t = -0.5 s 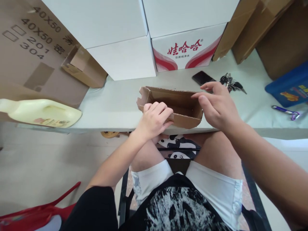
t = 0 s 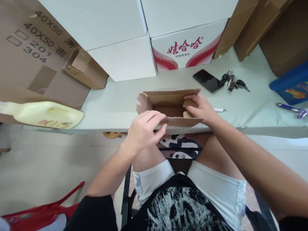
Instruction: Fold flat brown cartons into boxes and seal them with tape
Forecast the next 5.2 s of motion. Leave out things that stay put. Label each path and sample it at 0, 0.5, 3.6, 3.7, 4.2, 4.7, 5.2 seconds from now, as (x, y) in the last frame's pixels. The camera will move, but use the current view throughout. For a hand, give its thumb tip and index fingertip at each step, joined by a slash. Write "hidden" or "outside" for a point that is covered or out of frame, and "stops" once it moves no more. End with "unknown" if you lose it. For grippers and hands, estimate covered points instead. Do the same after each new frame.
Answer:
small brown cardboard carton: (169, 108) (172, 107) (176, 112) (176, 112) (182, 112) stops
white utility knife: (218, 110) (218, 110) (218, 110) (218, 110) (209, 109) (213, 100) (210, 79)
left hand: (161, 121)/(164, 118) (132, 98)/(148, 104) unknown
right hand: (185, 106)/(182, 98) (182, 109)/(182, 99) (192, 104)/(192, 98) (191, 103)/(191, 97) (209, 103)/(205, 99) (216, 104)/(216, 104) (197, 88)/(198, 86)

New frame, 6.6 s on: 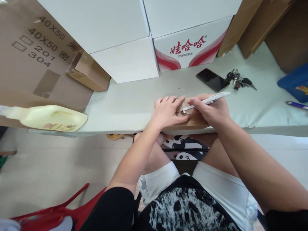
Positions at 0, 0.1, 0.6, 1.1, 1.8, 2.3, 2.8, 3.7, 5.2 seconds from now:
small brown cardboard carton: (185, 114) (185, 114) (185, 114) (185, 114) (185, 114) (186, 115) (187, 114) (187, 113) (180, 122)
white utility knife: (207, 101) (207, 101) (206, 100) (207, 100) (212, 100) (216, 99) (219, 100) (212, 102) (211, 95)
left hand: (188, 116)/(185, 98) (188, 116)/(185, 98) (188, 116)/(185, 98) (187, 116)/(185, 98) (188, 116)/(185, 98) (188, 116)/(184, 98) (188, 116)/(185, 98) (188, 117)/(184, 98) (168, 115)/(161, 98)
right hand: (187, 99)/(189, 106) (187, 99)/(189, 105) (188, 100)/(190, 105) (189, 99)/(190, 104) (195, 96)/(194, 103) (198, 96)/(198, 104) (202, 95)/(201, 105) (204, 108)/(206, 100) (198, 130)/(190, 130)

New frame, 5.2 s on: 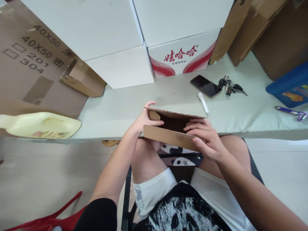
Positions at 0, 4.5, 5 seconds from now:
small brown cardboard carton: (174, 130) (169, 137) outside
right hand: (192, 138)/(184, 138) (188, 168)/(179, 144) (242, 134)/(245, 130)

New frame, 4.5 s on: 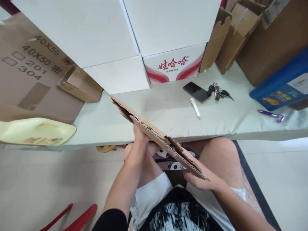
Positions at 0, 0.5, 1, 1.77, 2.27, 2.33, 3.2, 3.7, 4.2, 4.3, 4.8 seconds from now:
small brown cardboard carton: (159, 138) (265, 102) (281, 39) (246, 35) (241, 45) stops
small brown cardboard carton: (82, 84) (82, 84) (82, 84) (82, 84) (82, 84) (82, 84) (82, 84) (83, 86) (84, 93) (85, 96) (119, 111)
right hand: (181, 169)/(173, 146) (229, 135)/(233, 131) (245, 83)/(243, 82) (229, 67)/(237, 55) (212, 89)/(212, 81) (203, 97)/(200, 89) (138, 131)/(137, 125) (138, 131)/(137, 126) (138, 131)/(137, 126) (138, 131)/(137, 125) (153, 127)/(150, 121)

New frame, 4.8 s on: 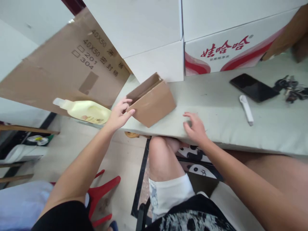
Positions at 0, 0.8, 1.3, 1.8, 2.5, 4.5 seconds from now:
small brown cardboard carton: (152, 101) (216, 113) (213, 112) (206, 114) (213, 115) (208, 115)
left hand: (135, 111)/(126, 115) (194, 123)/(194, 115) (195, 120)/(184, 102) (194, 117)/(190, 108) (189, 114)/(190, 109) (178, 103)/(178, 108)
right hand: (185, 122)/(181, 116) (244, 114)/(242, 109) (236, 109)/(250, 80) (233, 107)/(223, 101) (230, 134)/(231, 108) (233, 121)/(228, 108)

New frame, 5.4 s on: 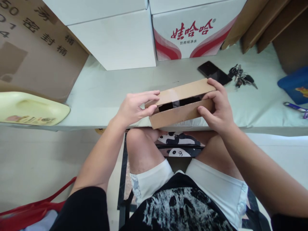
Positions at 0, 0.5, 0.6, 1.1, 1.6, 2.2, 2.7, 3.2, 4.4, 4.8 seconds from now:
small brown cardboard carton: (181, 105) (182, 104) (182, 104) (177, 99) (179, 98) (182, 99) (180, 99) (183, 100) (180, 101) (179, 102)
white utility knife: hidden hidden hidden hidden hidden (213, 86) (213, 86) (213, 86) (219, 73) (206, 81)
left hand: (156, 107)/(159, 102) (159, 111)/(161, 106) (160, 112)/(162, 107) (155, 100)/(159, 96) (158, 94)/(165, 90) (171, 104)/(175, 101) (172, 117)/(180, 99) (171, 116)/(181, 102) stops
right hand: (197, 109)/(201, 102) (195, 106)/(206, 85) (195, 106)/(211, 82) (192, 97)/(192, 83) (192, 98)/(195, 85) (194, 101)/(196, 86) (195, 100)/(197, 87) unknown

